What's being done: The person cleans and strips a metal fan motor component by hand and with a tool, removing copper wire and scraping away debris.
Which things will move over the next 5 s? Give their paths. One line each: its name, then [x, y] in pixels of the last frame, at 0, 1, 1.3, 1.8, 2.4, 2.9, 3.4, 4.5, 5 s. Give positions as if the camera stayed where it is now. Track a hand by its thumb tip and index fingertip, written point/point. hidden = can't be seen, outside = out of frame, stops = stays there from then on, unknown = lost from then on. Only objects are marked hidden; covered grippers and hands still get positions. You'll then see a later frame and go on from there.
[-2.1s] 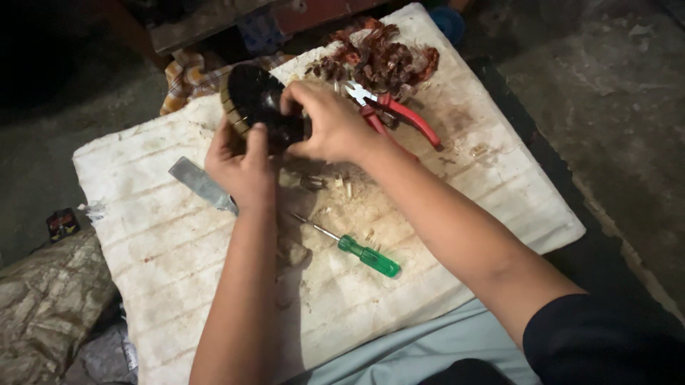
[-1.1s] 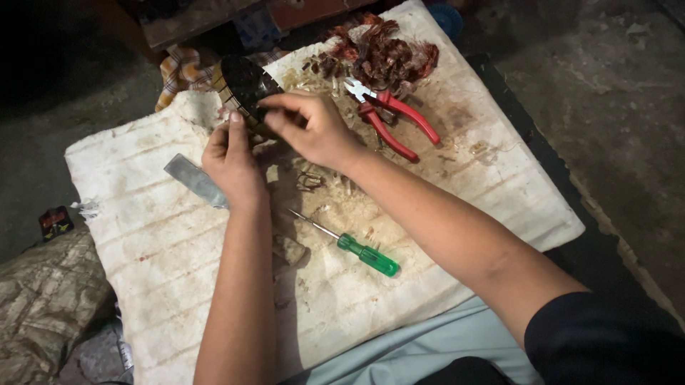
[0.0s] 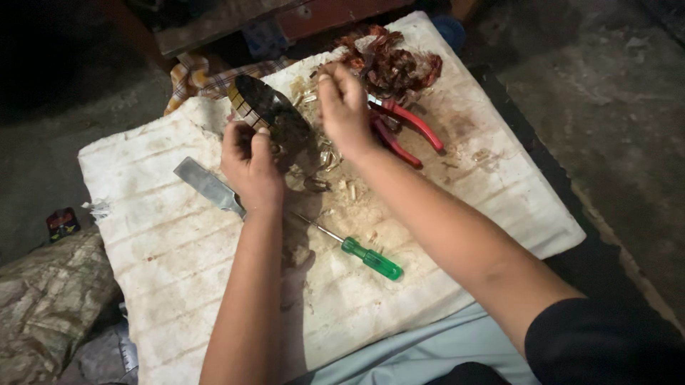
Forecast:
round slotted metal fan stator with shaft: [268, 112] [266, 113] [268, 113] [250, 102] [275, 125] [268, 128] [262, 133] [270, 125] [273, 123]
left hand: [259, 131]/[256, 133] [262, 132]/[258, 138] [257, 126]/[258, 132] [276, 123]/[263, 116] [236, 122]/[251, 117] [228, 129]/[240, 118] [231, 131]/[246, 115] [232, 121]/[241, 111] [247, 132]/[230, 110]
right hand: [319, 81]/[313, 85] [301, 101]/[299, 103] [327, 135]/[313, 129] [290, 138]/[285, 120] [316, 96]/[313, 89] [280, 120]/[272, 106] [261, 113]/[262, 101] [334, 69]/[336, 68] [305, 107]/[299, 83]

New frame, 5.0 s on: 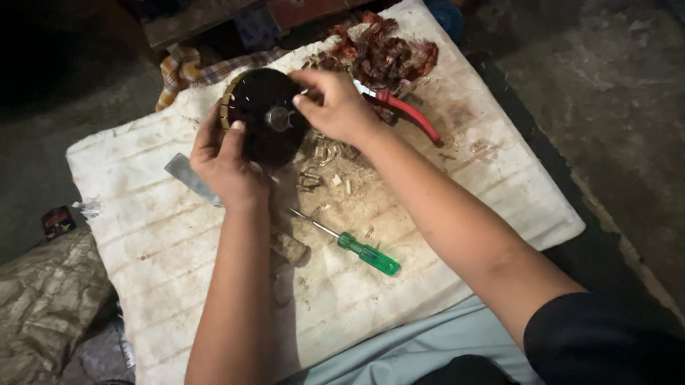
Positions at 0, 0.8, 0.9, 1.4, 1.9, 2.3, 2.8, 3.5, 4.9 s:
round slotted metal fan stator with shaft: [265, 117] [256, 126] [255, 126] [253, 127] [253, 126] [258, 123] [262, 118] [266, 110] [251, 113]
green-handled screwdriver: [349, 241] [349, 241] [349, 241] [349, 241] [349, 241] [349, 241] [349, 241] [349, 241] [324, 161]
left hand: [238, 126]/[221, 104] [181, 143]/[201, 118] [175, 142]/[200, 121] [177, 140]/[203, 123] [166, 147]/[200, 124] [169, 145]/[196, 124] [211, 134]/[210, 105] [219, 119]/[223, 120] [206, 112]/[224, 111]
right hand: [299, 99]/[291, 74] [288, 103]/[282, 81] [287, 104]/[281, 81] [285, 105]/[279, 81] [286, 105]/[278, 81] [290, 103]/[283, 80] [295, 100]/[288, 75] [295, 98]/[284, 70] [298, 153]/[274, 136]

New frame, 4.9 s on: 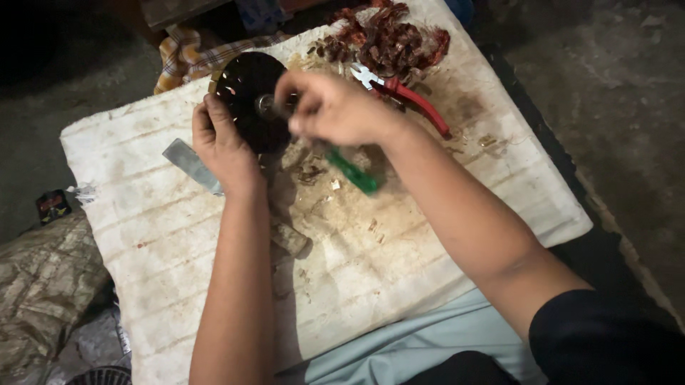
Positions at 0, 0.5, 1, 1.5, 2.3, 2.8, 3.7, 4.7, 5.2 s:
round slotted metal fan stator with shaft: [255, 102] [252, 101] [254, 102] [250, 101] [252, 94] [254, 99] [254, 109] [267, 112] [265, 112]
green-handled screwdriver: [330, 153] [337, 121] [336, 108] [349, 112] [349, 107] [354, 88] [326, 79] [329, 138] [341, 132]
left hand: [209, 99]/[228, 98] [207, 99]/[226, 100] [207, 101]/[227, 99] [221, 98]/[226, 92] [254, 109]/[234, 88] [222, 103]/[213, 96] [237, 121]/[201, 89] [227, 84]/[219, 98] [225, 88]/[219, 100]
right hand: [303, 144]/[279, 126] [276, 131]/[273, 124] [285, 104]/[286, 93] [293, 123]/[293, 115] [297, 101]/[298, 87] [311, 79]/[307, 75] [297, 67]/[283, 36] [305, 147]/[304, 143] [325, 122]/[322, 129]

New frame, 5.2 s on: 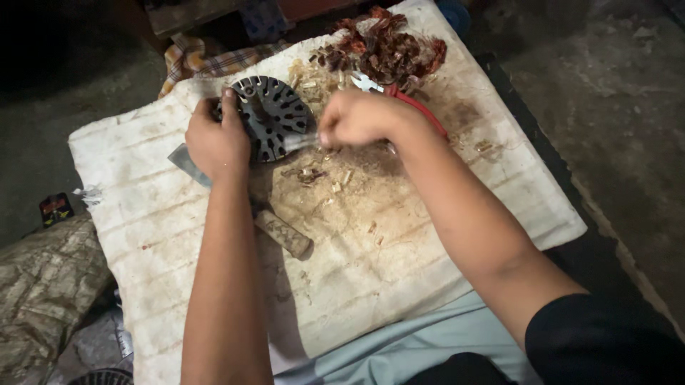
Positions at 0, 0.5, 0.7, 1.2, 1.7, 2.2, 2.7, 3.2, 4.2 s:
round slotted metal fan stator with shaft: [268, 117] [266, 115] [268, 116] [268, 117] [266, 116] [265, 118] [269, 118] [267, 117] [236, 94]
green-handled screwdriver: [342, 137] [344, 115] [339, 133] [344, 124] [361, 159] stops
flat chisel with wooden handle: [258, 214] [258, 214] [258, 214] [258, 214] [292, 198] [303, 189] [342, 146] [346, 145] [349, 114]
left hand: [229, 92]/[222, 104] [228, 88]/[222, 104] [228, 91]/[222, 107] [230, 91]/[221, 104] [225, 94]/[219, 96] [236, 93]/[227, 115] [234, 98]/[230, 105] [228, 101]/[226, 111] [194, 58]/[209, 61]
right hand: [327, 127]/[324, 133] [307, 121]/[319, 124] [307, 135]/[322, 141] [309, 119]/[332, 125] [301, 222]/[266, 175] [291, 202]/[296, 196] [335, 154]/[314, 146] [349, 146]/[299, 133] [319, 109]/[331, 113]

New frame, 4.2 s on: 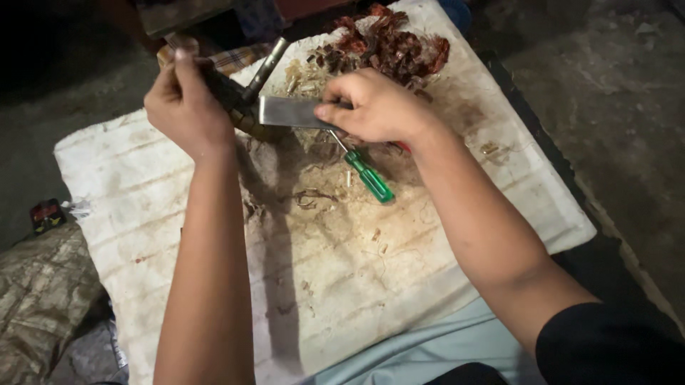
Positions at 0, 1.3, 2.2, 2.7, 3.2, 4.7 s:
round slotted metal fan stator with shaft: [230, 98] [225, 118] [245, 131] [245, 129] [240, 116] [239, 115]
flat chisel with wooden handle: [348, 118] [336, 139] [363, 132] [371, 136] [365, 127] [377, 135]
left hand: [186, 63]/[202, 65] [168, 110]/[177, 115] [226, 103]/[223, 106] [217, 104]/[221, 110] [197, 92]/[203, 100] [198, 92]/[201, 106]
right hand: [317, 114]/[329, 117] [283, 150]/[256, 120] [335, 151]/[301, 125] [346, 158]/[311, 142] [328, 139]/[305, 122] [319, 144]/[335, 151]

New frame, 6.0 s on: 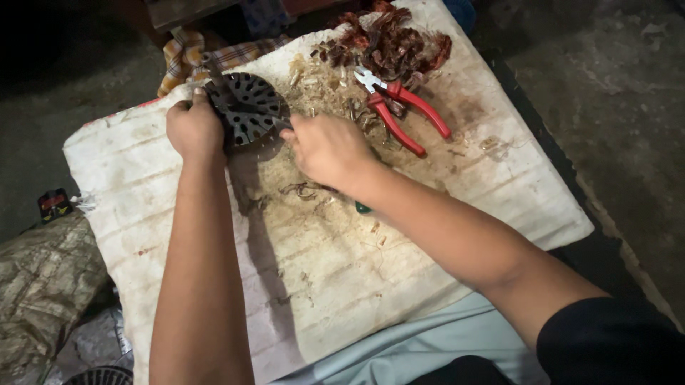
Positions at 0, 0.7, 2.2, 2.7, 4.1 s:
flat chisel with wooden handle: [321, 144] [333, 162] [322, 158] stops
left hand: [197, 88]/[198, 104] [197, 89]/[202, 105] [197, 97]/[195, 112] [197, 99]/[195, 113] [194, 103]/[192, 116]
right hand: [292, 137]/[307, 136] [289, 159]/[312, 169] [294, 154]/[300, 146] [294, 149]/[295, 140] [297, 156]/[300, 154]

